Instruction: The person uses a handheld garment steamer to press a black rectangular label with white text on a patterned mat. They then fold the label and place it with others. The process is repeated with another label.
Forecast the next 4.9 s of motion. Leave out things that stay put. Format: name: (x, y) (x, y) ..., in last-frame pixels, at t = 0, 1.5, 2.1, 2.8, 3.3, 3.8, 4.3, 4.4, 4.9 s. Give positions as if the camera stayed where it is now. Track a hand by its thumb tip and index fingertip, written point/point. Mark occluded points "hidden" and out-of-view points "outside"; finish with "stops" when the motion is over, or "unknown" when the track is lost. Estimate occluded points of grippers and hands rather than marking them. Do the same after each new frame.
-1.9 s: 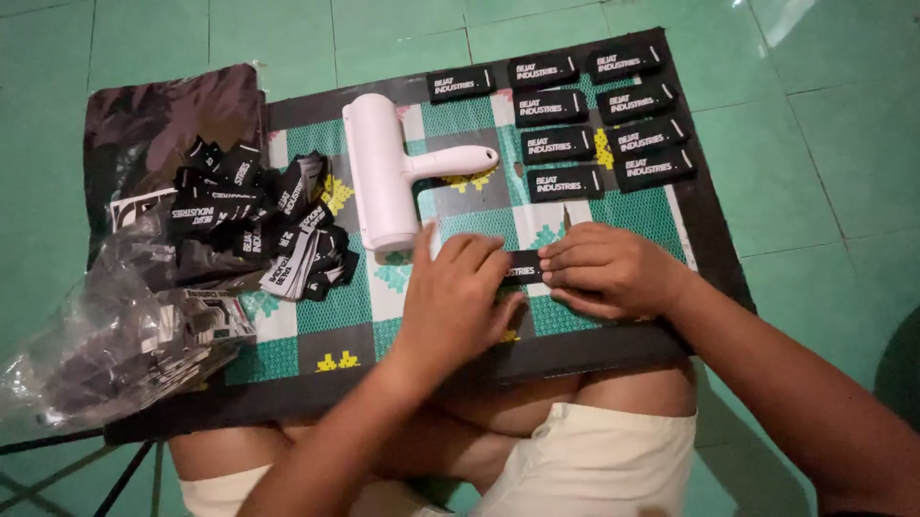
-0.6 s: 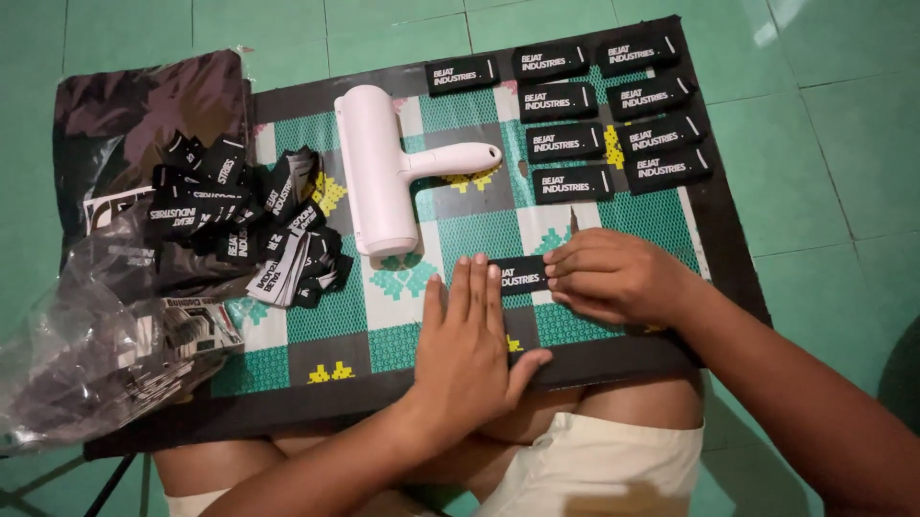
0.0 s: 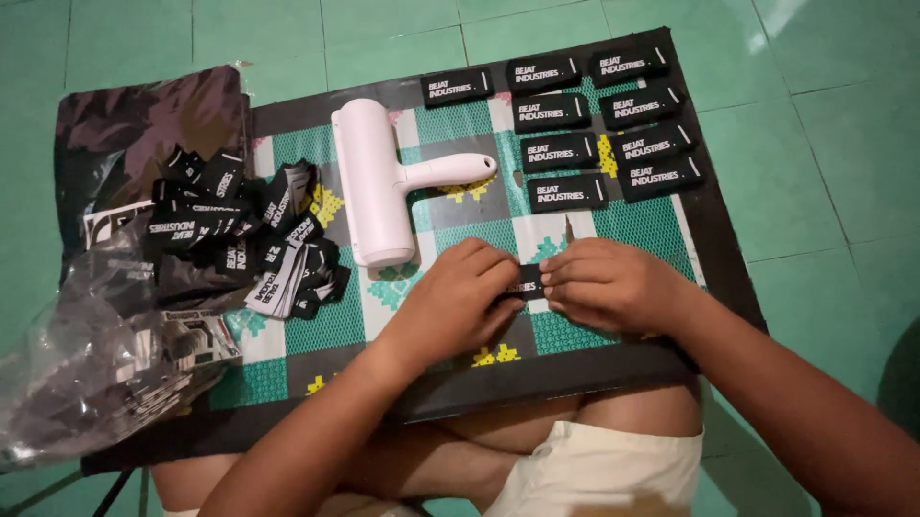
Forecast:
white T-shaped handheld steamer: (379, 182) (379, 182) (374, 177) (424, 246) (417, 243) (465, 250) (460, 338) (478, 336) (532, 321)
left hand: (519, 303)/(509, 286) (509, 293)/(491, 299) (443, 210)/(446, 182) (417, 284)/(444, 277) (457, 303)/(397, 267) (429, 292)/(405, 222) (418, 368)/(422, 294) (445, 362)/(446, 281) (548, 400)/(525, 252)

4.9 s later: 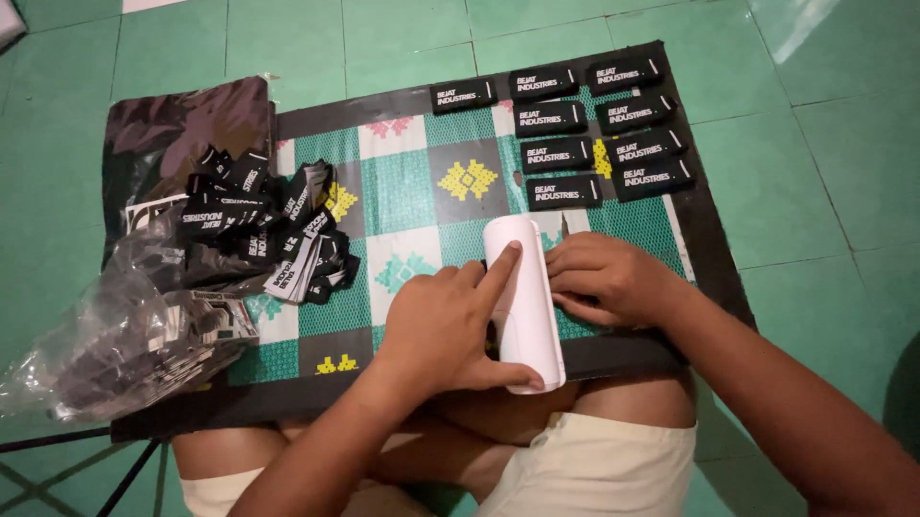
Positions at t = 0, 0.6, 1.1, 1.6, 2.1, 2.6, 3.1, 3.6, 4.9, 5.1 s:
white T-shaped handheld steamer: (519, 303) (509, 303) (513, 304) (504, 306) (489, 307) (477, 308) (442, 311) (480, 302) stops
left hand: (535, 380)/(517, 243) (535, 411)/(532, 249) (547, 409)/(515, 272) (535, 411)/(510, 268) (522, 408)/(499, 263) (510, 406)/(489, 264) (479, 413)/(451, 261) (506, 411)/(498, 257) (498, 401)/(498, 262) (495, 402)/(492, 262)

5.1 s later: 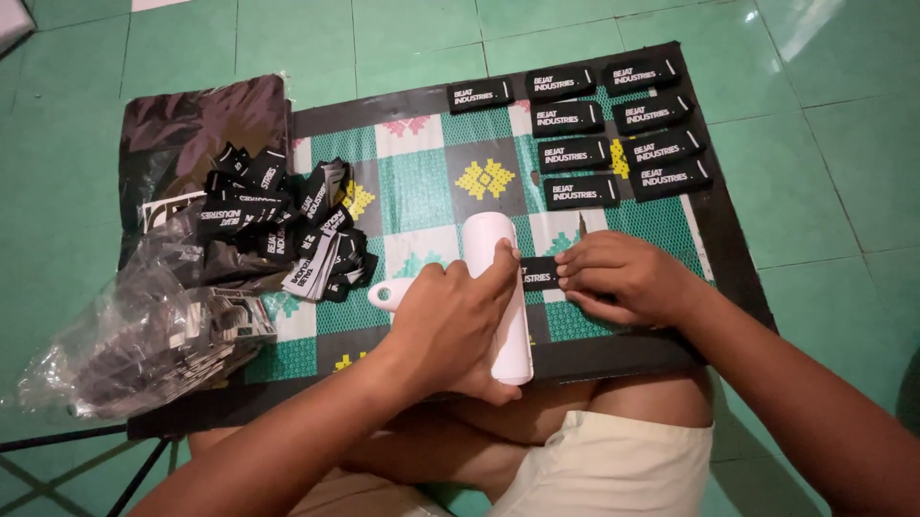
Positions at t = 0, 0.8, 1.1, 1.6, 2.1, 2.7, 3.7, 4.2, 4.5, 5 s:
white T-shaped handheld steamer: (494, 297) (492, 293) (526, 297) (518, 296) (515, 297) (507, 299) (452, 296) (525, 293) (516, 293) (496, 295)
left hand: (512, 399)/(510, 259) (518, 406)/(503, 255) (544, 398)/(545, 260) (536, 396)/(537, 266) (530, 398)/(533, 266) (522, 398)/(524, 264) (479, 398)/(463, 258) (546, 394)/(543, 254) (532, 391)/(534, 258) (513, 393)/(512, 261)

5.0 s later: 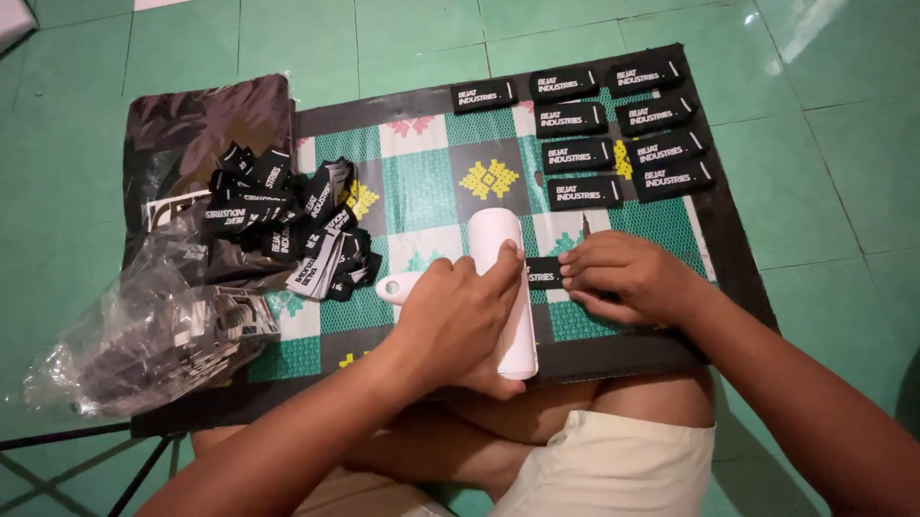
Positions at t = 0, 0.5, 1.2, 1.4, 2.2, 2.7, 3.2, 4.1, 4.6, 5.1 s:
white T-shaped handheld steamer: (500, 293) (467, 293) (525, 295) (524, 294) (519, 296) (513, 298) (507, 299) (499, 298) (496, 299) (458, 302)
left hand: (517, 390)/(516, 260) (490, 394)/(482, 258) (547, 391)/(541, 270) (544, 389)/(541, 268) (532, 392)/(530, 274) (528, 394)/(526, 278) (518, 396)/(522, 269) (516, 394)/(514, 271) (511, 394)/(511, 271) (476, 400)/(469, 268)

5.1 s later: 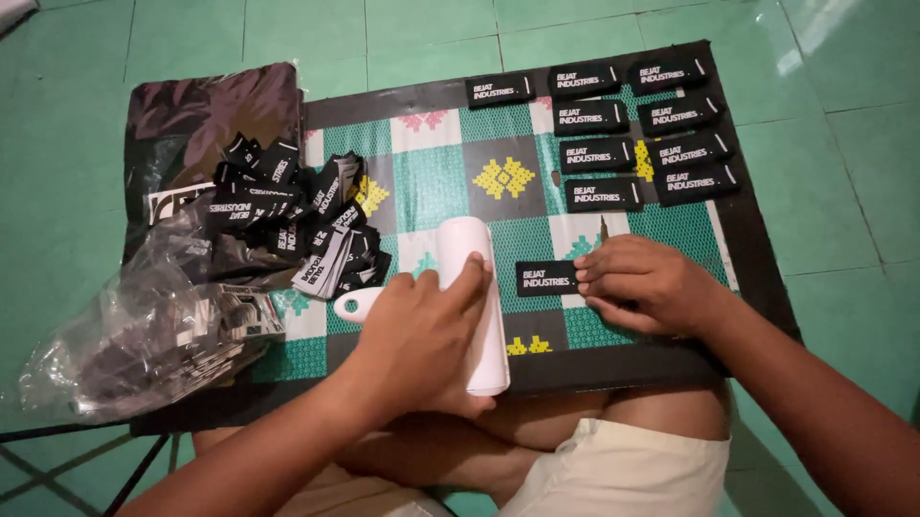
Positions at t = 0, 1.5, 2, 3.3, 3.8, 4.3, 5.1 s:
white T-shaped handheld steamer: (470, 306) (514, 297) (484, 296) (514, 322) (451, 305) (536, 299) (467, 293)
left hand: (486, 407)/(482, 272) (524, 393)/(528, 268) (514, 399)/(495, 259) (528, 426)/(533, 286) (470, 406)/(460, 267) (540, 400)/(555, 274) (485, 398)/(478, 260)

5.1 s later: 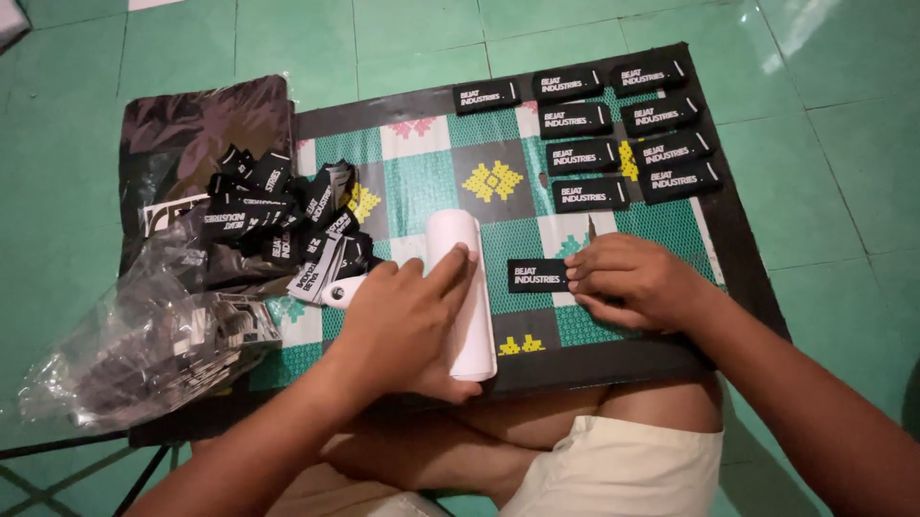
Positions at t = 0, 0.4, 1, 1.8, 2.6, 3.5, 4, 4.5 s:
white T-shaped handheld steamer: (459, 294) (499, 295) (514, 300) (488, 303) (513, 298) (433, 307) (453, 297) (495, 296)
left hand: (478, 397)/(468, 261) (518, 401)/(515, 262) (524, 399)/(530, 269) (504, 406)/(501, 270) (530, 392)/(531, 266) (462, 404)/(429, 266) (487, 401)/(439, 255) (528, 413)/(488, 249)
right hand: (571, 300)/(578, 294) (571, 299)/(577, 294) (574, 300)/(578, 292) (571, 298)/(576, 293) (572, 298)/(577, 293) (569, 298)/(576, 294) (573, 295)/(569, 289) (610, 273)/(595, 240)

